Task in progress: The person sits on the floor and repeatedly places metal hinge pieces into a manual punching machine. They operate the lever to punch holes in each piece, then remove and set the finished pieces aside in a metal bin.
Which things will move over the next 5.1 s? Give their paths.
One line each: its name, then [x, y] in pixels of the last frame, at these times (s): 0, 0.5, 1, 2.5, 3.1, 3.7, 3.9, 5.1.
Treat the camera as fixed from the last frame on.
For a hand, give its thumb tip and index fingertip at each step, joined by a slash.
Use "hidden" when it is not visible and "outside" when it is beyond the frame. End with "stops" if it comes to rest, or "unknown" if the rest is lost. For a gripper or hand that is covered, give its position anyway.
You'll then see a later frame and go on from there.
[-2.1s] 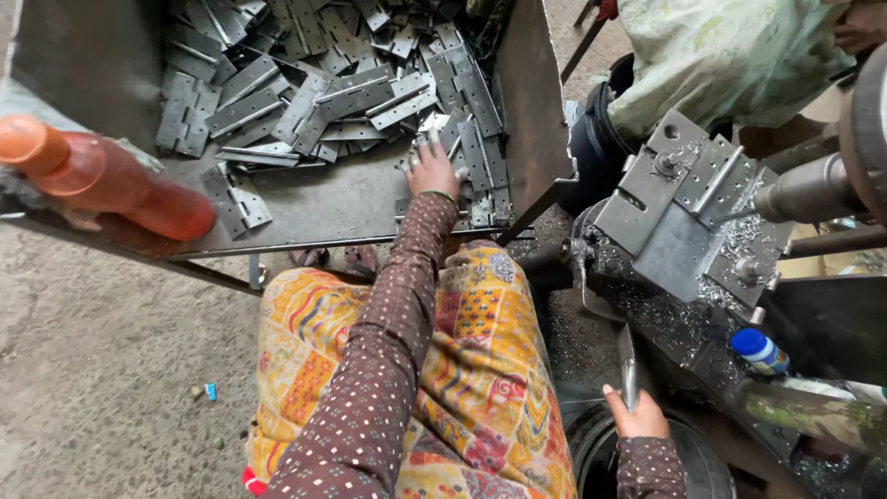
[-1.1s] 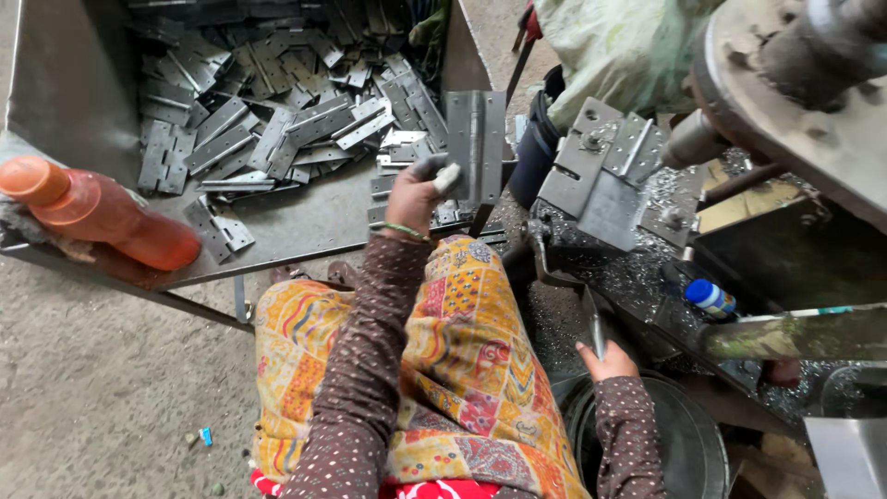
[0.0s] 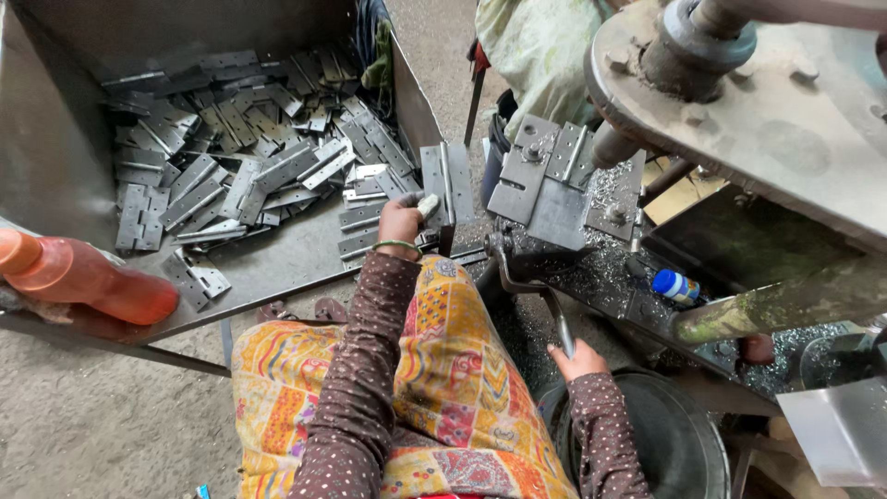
metal machine lever handle: [557, 313] [556, 312] [553, 306] [539, 323] [538, 324] [560, 311] [561, 306] [552, 317]
steel hinge: [446, 183] [549, 219] [560, 199] [570, 166] [575, 153] [564, 218] [566, 237] [561, 195]
left hand: [425, 210]/[433, 192] [517, 227]/[492, 191] [552, 231]/[549, 215] [561, 200]/[559, 190] [561, 182]/[560, 180] [553, 258]/[558, 232] [560, 260]/[567, 243] [559, 216]/[551, 199]

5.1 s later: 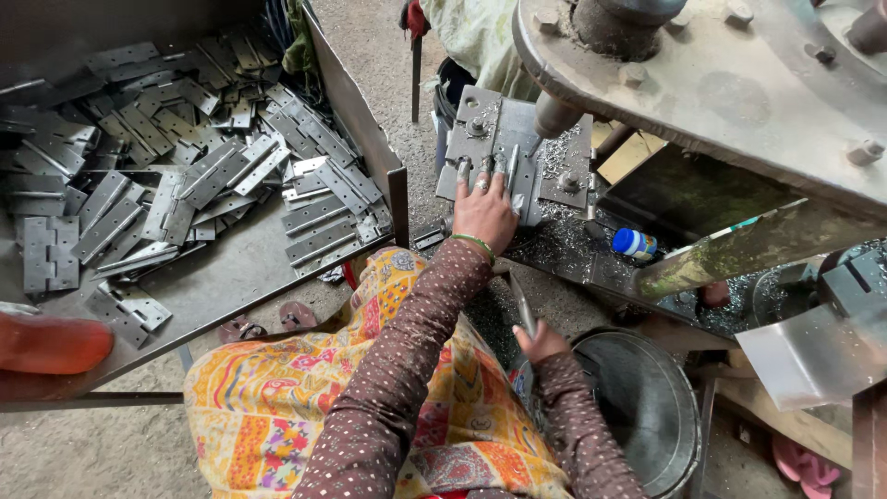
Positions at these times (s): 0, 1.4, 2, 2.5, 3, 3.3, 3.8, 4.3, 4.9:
metal machine lever handle: [520, 299] [510, 305] [510, 303] [526, 300] [525, 297] [529, 282] [530, 280] [536, 289] [527, 295]
steel hinge: [511, 177] [513, 160] [517, 143] [516, 137] [516, 125] stops
steel hinge: [320, 245] [320, 245] [320, 245] [320, 245] [320, 245] [320, 245] [327, 234] [359, 151] [476, 198]
left hand: [510, 202]/[501, 185] [508, 193]/[503, 176] [512, 179]/[509, 166] [508, 173]/[505, 168] [499, 206]/[502, 187] [332, 226]/[313, 202] [305, 251]/[306, 231] [334, 197]/[332, 184] [458, 214]/[444, 198]
right hand: [516, 328]/[533, 334] [511, 330]/[526, 334] [510, 328]/[527, 332] [524, 335]/[544, 343] [512, 322]/[533, 322] [527, 322]/[542, 332] [528, 315]/[543, 326] [533, 324]/[550, 327] [521, 330]/[542, 329]

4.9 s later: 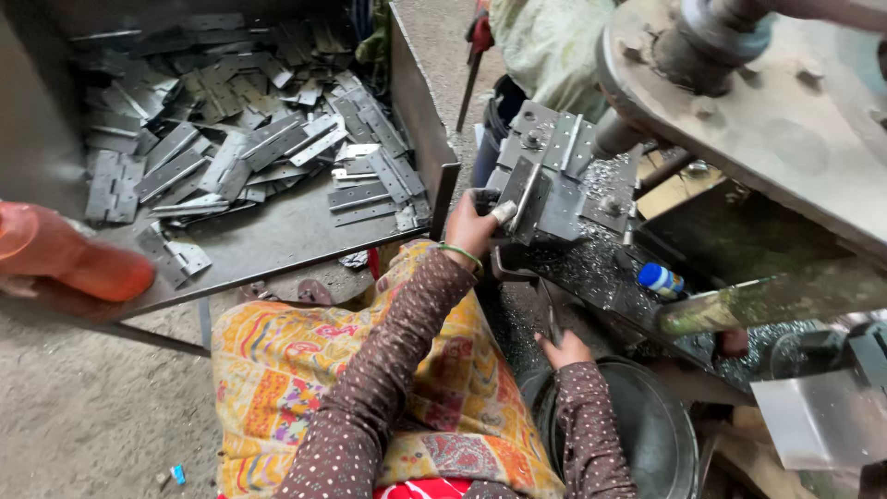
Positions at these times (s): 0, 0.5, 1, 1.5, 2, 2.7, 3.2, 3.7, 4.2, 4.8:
metal machine lever handle: [547, 305] [548, 304] [532, 312] [533, 317] [550, 305] [540, 313] [547, 306] stops
steel hinge: [524, 197] [551, 209] [564, 184] [560, 170] [566, 160] [572, 146] [566, 151] [554, 225] [541, 186] [561, 190]
left hand: [505, 209]/[492, 193] [552, 245]/[539, 227] [547, 226]/[540, 212] [546, 204]/[542, 194] [550, 204]/[545, 195] [557, 179]/[554, 176] [551, 192]/[544, 197] [554, 237]/[555, 227] [527, 206]/[515, 180] [559, 230]/[546, 205]
right hand: [537, 337]/[556, 340] [538, 330]/[559, 331] [523, 338]/[537, 346] [527, 339]/[542, 350] [542, 344]/[562, 355] [531, 342]/[547, 347] [544, 337]/[566, 343] stops

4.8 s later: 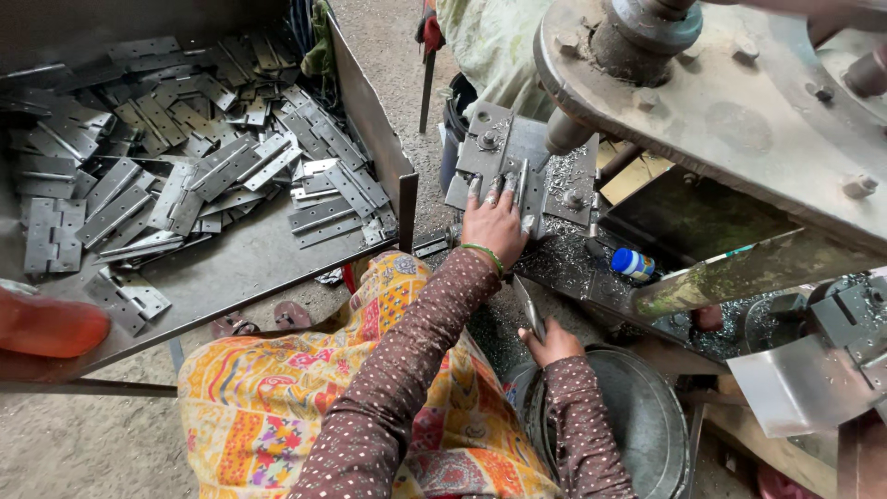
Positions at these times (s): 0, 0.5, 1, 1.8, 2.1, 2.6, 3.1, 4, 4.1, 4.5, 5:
metal machine lever handle: [527, 301] [517, 307] [511, 311] [515, 316] [510, 314] [523, 308] [524, 311] [531, 294] [529, 294] [530, 298] [526, 302]
steel hinge: [520, 191] [517, 190] [523, 188] [518, 179] [525, 157] [525, 144] [530, 137] stops
steel hinge: [324, 222] [324, 222] [324, 222] [324, 222] [324, 222] [324, 222] [324, 222] [330, 225] [330, 230] [336, 179] [416, 177]
left hand: [523, 231]/[509, 206] [519, 231]/[506, 211] [515, 225]/[509, 207] [509, 215]/[508, 198] [518, 194]/[516, 182] [517, 180]/[515, 173] [501, 212]/[509, 196] [309, 240]/[297, 232] [306, 245]/[298, 240] [309, 209]/[313, 207] [375, 195]/[375, 191]
right hand: [522, 333]/[545, 333] [514, 336]/[533, 331] [505, 339]/[521, 337] [513, 345]/[528, 348] [508, 339]/[525, 339] [517, 341]/[537, 350] [509, 333]/[524, 331] [526, 327]/[540, 335] [526, 328]/[540, 335] [524, 334]/[540, 337] [520, 336]/[537, 339]

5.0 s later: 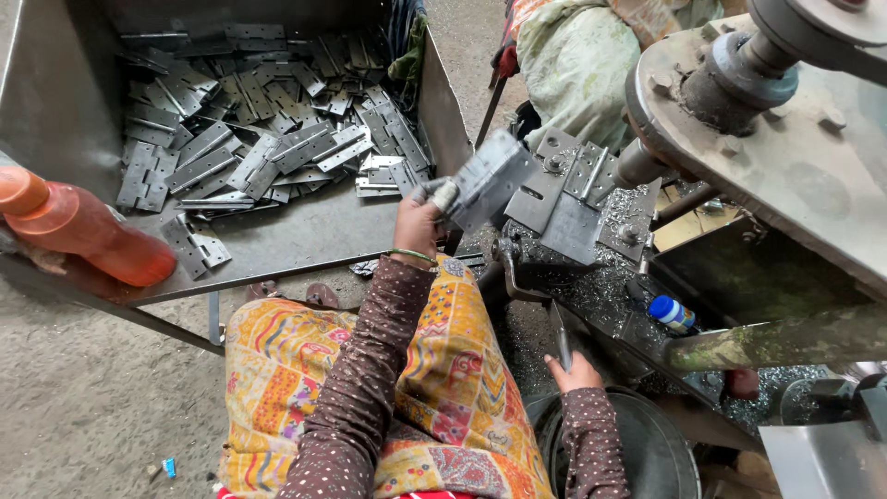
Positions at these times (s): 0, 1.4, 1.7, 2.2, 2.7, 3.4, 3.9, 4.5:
steel hinge: [488, 180] [576, 236] [578, 232] [588, 214] [587, 195] [598, 179] [599, 173] [604, 180]
left hand: [446, 190]/[446, 186] [571, 255]/[560, 225] [556, 276]/[560, 252] [566, 244]/[571, 226] [569, 231]/[567, 222] [584, 215]/[584, 204] [580, 204]/[580, 200] [577, 219]/[574, 224]

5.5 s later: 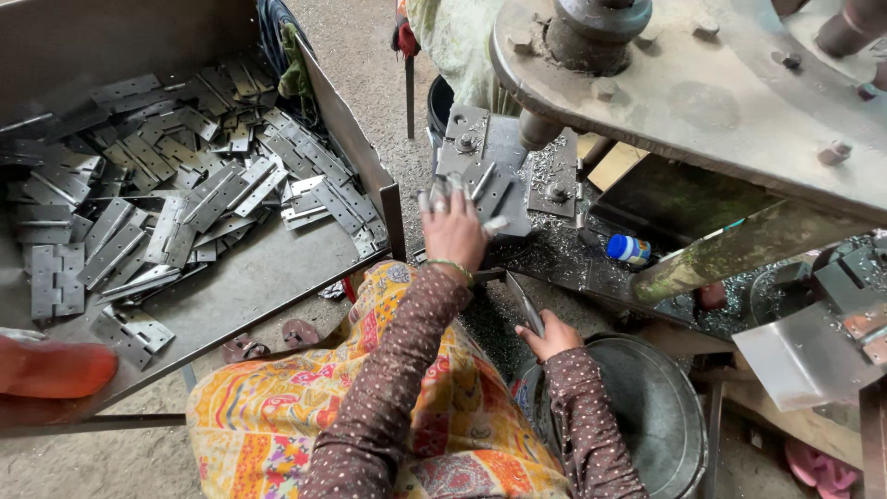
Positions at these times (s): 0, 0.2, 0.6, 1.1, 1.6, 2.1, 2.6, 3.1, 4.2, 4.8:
metal machine lever handle: [523, 297] [521, 299] [501, 314] [517, 304] [521, 302] [506, 313] [510, 317] [527, 296] [528, 293] [522, 301]
steel hinge: [482, 189] [503, 204] [496, 188] [500, 168] [503, 169] [498, 158] [508, 145] [508, 137] stops
steel hinge: [345, 204] [345, 204] [345, 204] [345, 204] [345, 204] [345, 204] [345, 204] [325, 192] [336, 244] [454, 232]
left hand: [501, 221]/[467, 197] [507, 242]/[491, 210] [493, 221]/[487, 207] [495, 205]/[491, 191] [493, 209]/[492, 197] [495, 196]/[493, 192] [499, 178]/[499, 177] [346, 217]/[328, 191] [305, 249]/[303, 244] [426, 243]/[420, 238]
right hand: [518, 330]/[539, 328] [518, 330]/[537, 328] [506, 341]/[520, 337] [519, 340]/[532, 341] [519, 338]/[539, 336] [506, 339]/[526, 332] [507, 342]/[522, 340] [526, 335]/[541, 339] [523, 327]/[538, 330] [515, 336]/[534, 340]

